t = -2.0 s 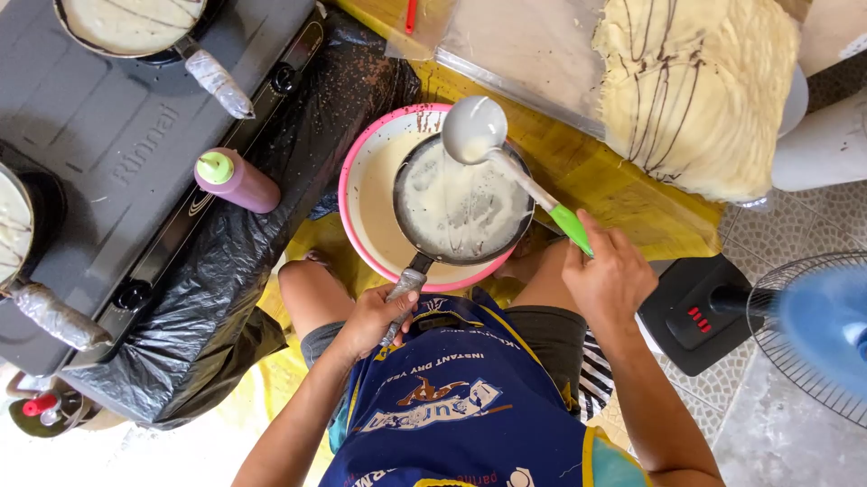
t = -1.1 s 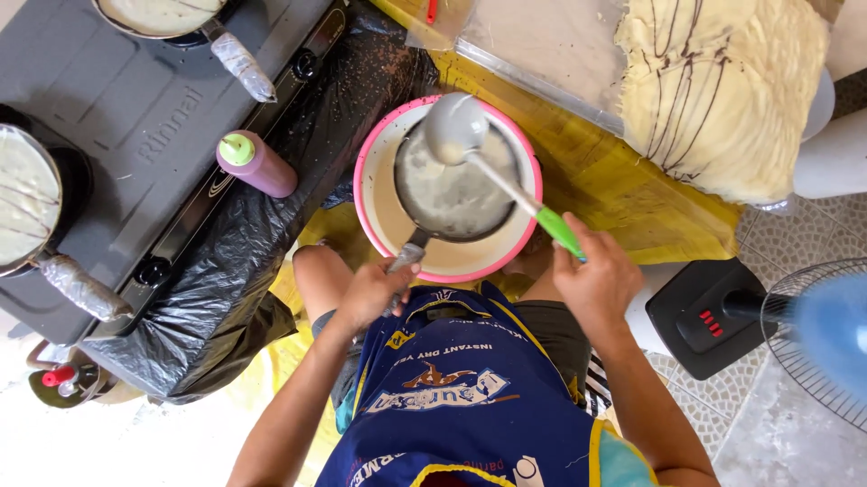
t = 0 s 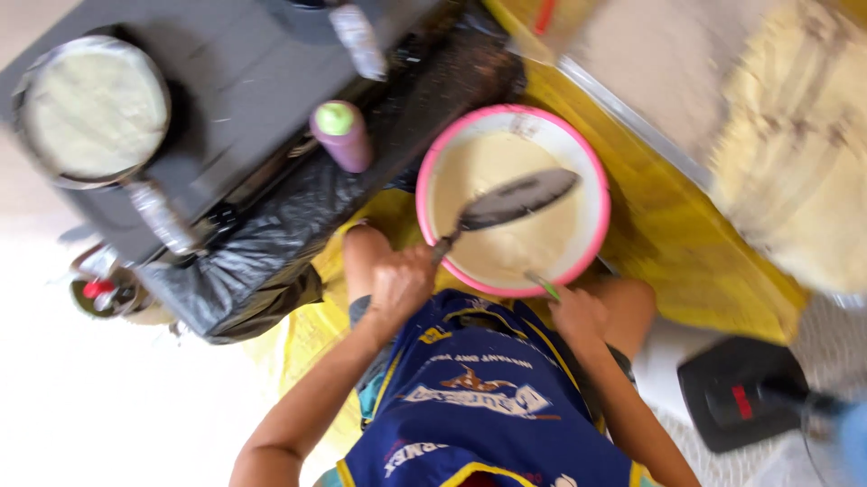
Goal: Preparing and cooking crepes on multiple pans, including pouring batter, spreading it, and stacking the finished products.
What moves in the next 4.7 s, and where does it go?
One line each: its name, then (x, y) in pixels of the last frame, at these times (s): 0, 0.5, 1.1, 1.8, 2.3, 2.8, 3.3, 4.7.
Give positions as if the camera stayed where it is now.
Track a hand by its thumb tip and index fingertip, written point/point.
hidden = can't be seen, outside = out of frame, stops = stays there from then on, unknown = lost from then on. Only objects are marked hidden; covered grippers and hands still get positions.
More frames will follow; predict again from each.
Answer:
black frying pan with wrapped handle: (516, 200) (507, 207) (305, 55) (131, 128) stops
black frying pan with wrapped handle: (92, 111) (92, 111) (97, 21) (617, 156) (824, 100) (851, 75) (505, 31) (532, 214)
metal ladle with green handle: (539, 281) hidden hidden (569, 302) stops
purple squeeze bottle with green cap: (343, 137) (343, 137) (343, 137) (343, 137) (343, 137) (343, 137) (343, 137) (571, 262)
crepe with chocolate stripes: (93, 111) (93, 111) (83, 18) (625, 154) (714, 128) (801, 102) stops
left hand: (444, 252)/(430, 260) (447, 262)/(445, 273) (298, 211)/(306, 224) (155, 264)/(203, 240) unknown
right hand: (553, 307)/(554, 293) (292, 266)/(290, 249) (160, 129)/(141, 146) (670, 285)/(632, 254) (827, 207)/outside (858, 181)/outside (595, 176)/(558, 209) (562, 274)/(577, 233)

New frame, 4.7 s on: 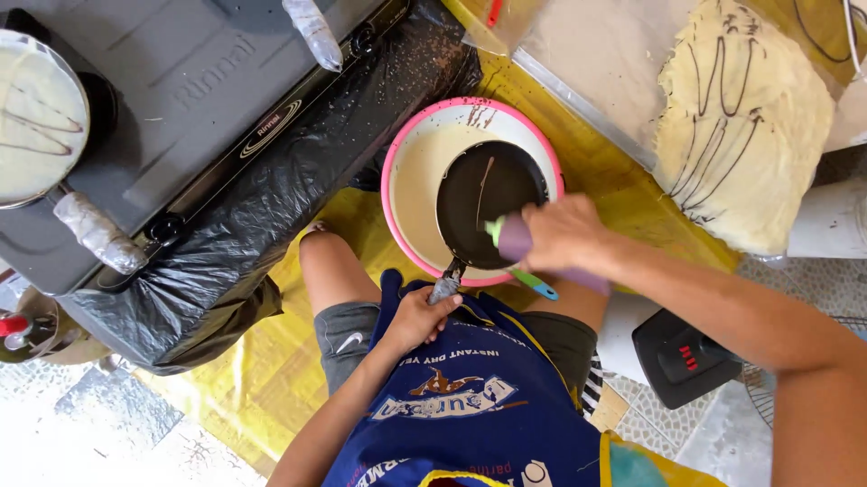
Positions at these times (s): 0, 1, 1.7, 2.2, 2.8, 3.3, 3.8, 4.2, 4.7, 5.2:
black frying pan with wrapped handle: (492, 204) (152, 210) (454, 205) (451, 186) (438, 169) (443, 137) (490, 209) (505, 199) (473, 194) (476, 208)
metal ladle with green handle: (531, 281) hidden (527, 241) (553, 233) (532, 184) (524, 192) (526, 200) (556, 197) (573, 204) (514, 268)
purple squeeze bottle with green cap: (535, 246) (291, 127) (306, 138) stops
left hand: (456, 299)/(447, 309) (274, 343)/(272, 351) (413, 290)/(383, 303) (412, 257)/(383, 280) (404, 243)/(401, 271) (437, 250)/(441, 269) (452, 259)/(438, 280) (455, 279)/(442, 296) (425, 259)/(409, 276) (410, 272)/(383, 282)
right hand: (527, 259)/(536, 218) (286, 165)/(305, 102) (557, 250)/(556, 252) (613, 269)/(616, 252) (599, 242)/(599, 220) (605, 256)/(599, 235) (570, 259)/(581, 235) (597, 264)/(612, 241) (597, 265)/(607, 244) (540, 288)/(539, 272)

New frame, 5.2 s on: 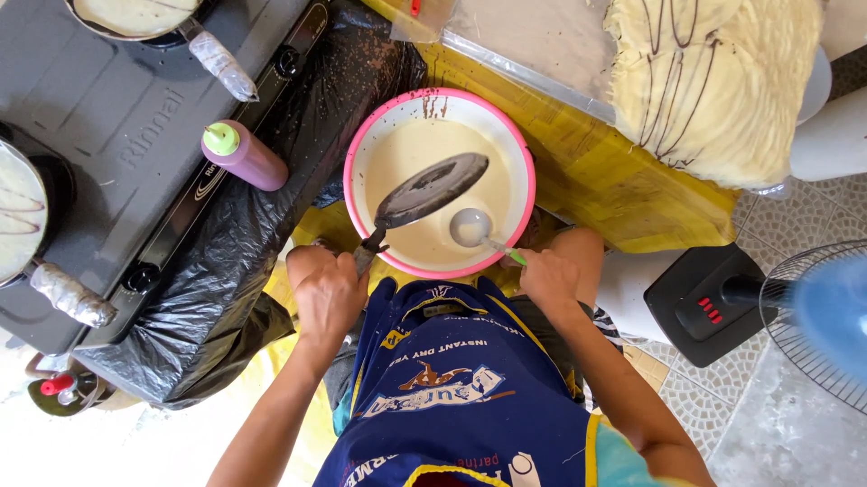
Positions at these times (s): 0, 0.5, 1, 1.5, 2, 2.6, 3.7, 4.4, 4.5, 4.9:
black frying pan with wrapped handle: (432, 191) (439, 180) (399, 176) outside outside outside stops
black frying pan with wrapped handle: (135, 15) (135, 15) (135, 15) outside (512, 39) (724, 7) (131, 238) (412, 193) (442, 194) (451, 185)
metal ladle with green handle: (493, 243) (494, 250) (517, 258) stops
purple squeeze bottle with green cap: (245, 157) (245, 157) (245, 157) (245, 157) (245, 157) (245, 157) (245, 157) (480, 214) (487, 169) (553, 241)
crepe with chocolate stripes: (135, 14) (135, 14) (135, 14) outside (509, 41) hidden outside stops
left hand: (374, 265)/(351, 279) (384, 254)/(369, 264) (395, 255)/(377, 269) (315, 143)/(327, 169) (215, 22)/(254, 41) (402, 238)/(445, 257) (282, 350)/(282, 349) (407, 294)/(405, 311) (429, 291)/(423, 309) (434, 284)/(429, 303)
right hand: (522, 260)/(519, 244) (508, 268)/(509, 255) (331, 88)/(327, 76) outside (584, 168)/(549, 158) (732, 141)/(762, 91) (310, 207)/(328, 174) (469, 234)/(479, 188) (488, 205)/(501, 164) (518, 248)/(546, 209)

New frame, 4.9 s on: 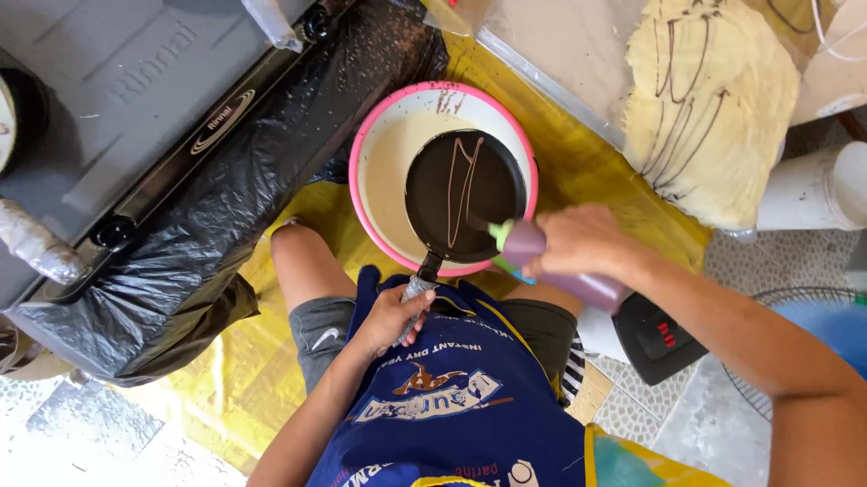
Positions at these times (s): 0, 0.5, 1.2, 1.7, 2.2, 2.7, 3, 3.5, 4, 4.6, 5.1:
black frying pan with wrapped handle: (465, 196) (57, 262) (398, 186) (416, 169) (405, 152) (396, 137) (446, 146) (467, 188) (490, 188) (448, 191) (449, 197)
metal ladle with green handle: (515, 269) (505, 252) (496, 235) (523, 215) (486, 169) (477, 162) (473, 189) (496, 175) (505, 179) (496, 191) (524, 182)
purple squeeze bottle with green cap: (558, 262) (277, 153) (255, 138) stops
left hand: (433, 290)/(425, 308) (246, 370)/(249, 368) (380, 283)/(359, 315) (384, 244)/(351, 263) (375, 230)/(369, 255) (393, 254)/(402, 268) (412, 232)/(417, 259) (419, 268)/(405, 284) (425, 282)/(416, 298) (398, 265)/(386, 282) (396, 268)/(386, 285)
right hand: (524, 265)/(550, 231) (282, 193)/(283, 130) (514, 245)/(515, 250) (588, 247)/(580, 227) (563, 228)/(555, 199) (569, 226)/(555, 202) (556, 244)/(544, 220) (547, 241)/(552, 214) (557, 247)/(569, 218) (536, 247)/(544, 226) (552, 248)/(565, 230)

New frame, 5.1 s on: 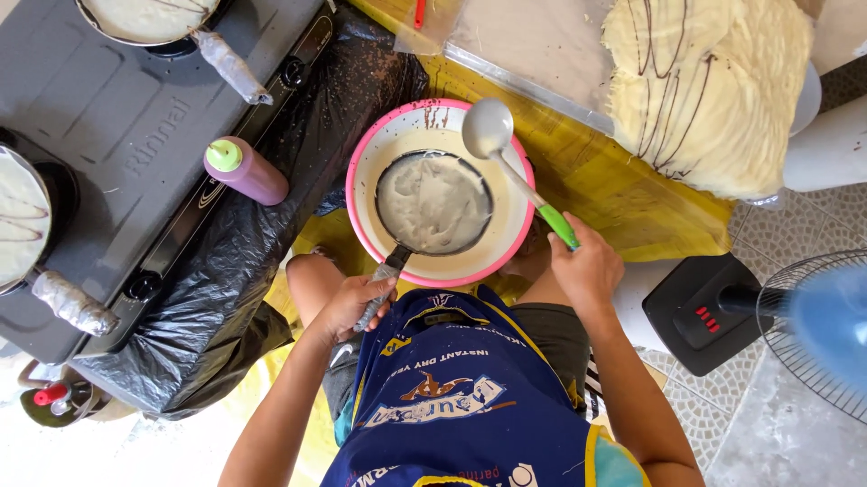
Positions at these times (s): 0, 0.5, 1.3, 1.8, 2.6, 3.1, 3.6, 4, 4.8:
black frying pan with wrapped handle: (20, 219) (20, 219) (20, 219) (12, 218) (370, 61) (698, 69) (675, 53) (687, 23) (160, 275)
black frying pan with wrapped handle: (433, 203) (439, 197) (435, 192) (411, 165) outside (97, 327) stops
metal ladle with green handle: (518, 176) (492, 251) (523, 280) stops
crepe with chocolate stripes: (19, 219) (19, 219) (19, 219) outside (348, 62) (711, 66) (684, 52) (662, 41) (662, 41)
left hand: (394, 279)/(388, 297) (376, 277)/(351, 287) (403, 281)/(390, 280) (365, 269)/(365, 286) (53, 274)/(93, 272) (230, 347)/(281, 340) (296, 326)/(330, 336) (345, 317)/(369, 327) (305, 374)/(289, 375)
right hand: (552, 239)/(565, 218) (521, 277)/(514, 264) (380, 291)/(375, 267) (22, 287)/(45, 305) (451, 188)/(418, 180) (661, 211)/(666, 185) (709, 152)/(731, 113) (734, 119)/(753, 72) (291, 227)/(307, 170)

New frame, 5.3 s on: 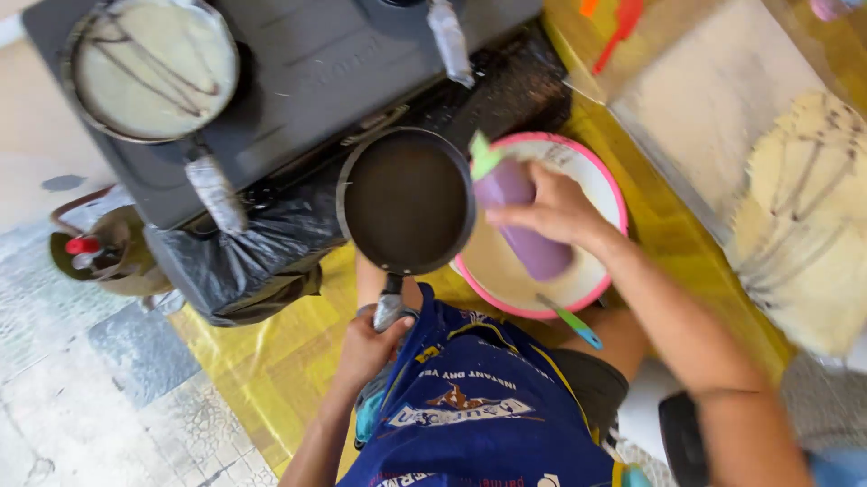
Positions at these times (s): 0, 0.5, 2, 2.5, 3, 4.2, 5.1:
black frying pan with wrapped handle: (406, 202) (563, 243) (504, 204) (600, 256) (569, 234) (551, 215) (553, 171)
metal ladle with green handle: (572, 322) (572, 322) (572, 322) (572, 322) (572, 322) (613, 256) (621, 257)
purple squeeze bottle with green cap: (520, 214) (611, 314) (384, 133) stops
left hand: (412, 320)/(395, 336) (501, 331)/(484, 335) (450, 327)/(437, 330) (510, 358)/(499, 351) (502, 327)/(473, 340) (482, 266)/(466, 281) (503, 272)/(497, 283)
right hand: (481, 223)/(507, 181) (590, 320)/(610, 286) (582, 229)/(587, 217) (673, 413)/(671, 407) (598, 313)/(617, 309) (663, 330)/(668, 302) (679, 343)/(677, 318)

